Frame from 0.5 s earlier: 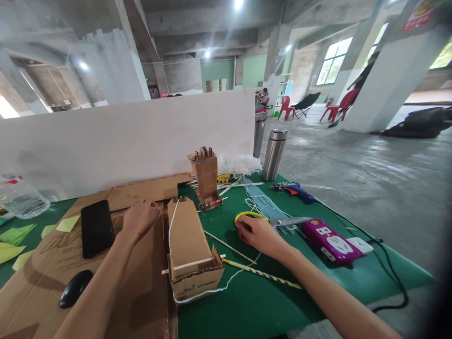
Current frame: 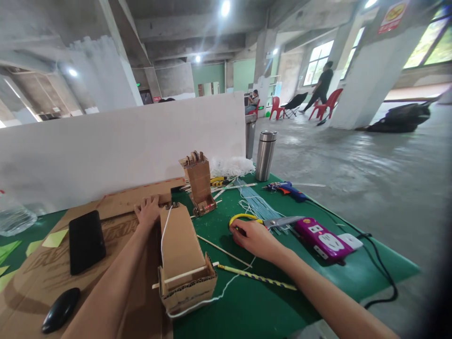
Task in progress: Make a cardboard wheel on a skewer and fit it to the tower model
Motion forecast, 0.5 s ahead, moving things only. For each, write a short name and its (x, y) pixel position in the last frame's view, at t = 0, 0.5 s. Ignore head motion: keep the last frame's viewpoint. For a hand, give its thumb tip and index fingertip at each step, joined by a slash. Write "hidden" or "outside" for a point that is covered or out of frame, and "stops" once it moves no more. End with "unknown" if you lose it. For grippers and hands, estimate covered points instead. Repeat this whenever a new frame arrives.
notched cardboard sheet with red tape: (131, 199) (126, 190)
left hand: (164, 204)/(159, 197) (142, 194)/(143, 183)

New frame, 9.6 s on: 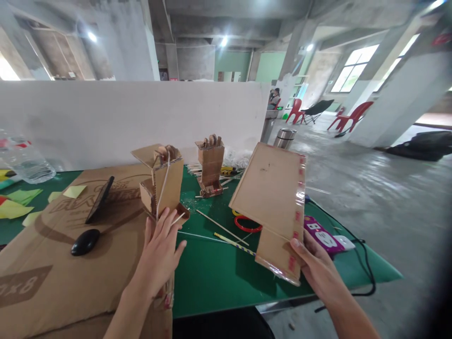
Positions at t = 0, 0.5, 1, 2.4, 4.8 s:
notched cardboard sheet with red tape: (274, 202) (253, 212) (250, 210) (247, 212) (276, 249)
cardboard tower model with white string: (164, 188) (169, 188) (173, 186) (156, 190) (156, 191)
yellow patterned pencil: (235, 244) (235, 244) (235, 244) (292, 257) hidden
left hand: (181, 235)/(184, 226) (180, 234)/(183, 227) (181, 233)/(183, 226) (163, 230)/(172, 224) (208, 301)/(202, 272)
right hand: (291, 236)/(284, 219) (272, 234)/(265, 226) (258, 244)/(252, 244) (263, 240)/(268, 226) unknown

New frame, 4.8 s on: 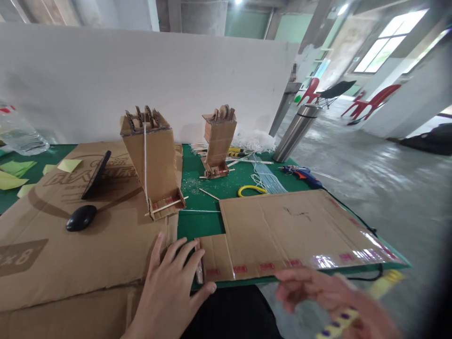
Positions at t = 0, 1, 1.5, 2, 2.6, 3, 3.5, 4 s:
cardboard tower model with white string: (154, 165) (154, 165) (154, 165) (210, 172) (187, 159) (145, 153) (120, 160) (110, 158)
yellow patterned pencil: hidden (280, 232) (275, 233) (282, 240) (235, 204) (217, 185) (210, 187) (213, 188)
left hand: (211, 280)/(206, 253) (212, 261)/(212, 242) (210, 258)/(210, 238) (187, 199)/(182, 183) (168, 192)/(159, 181) (146, 188)/(130, 179) (137, 201)/(112, 189) (146, 215)/(139, 201)

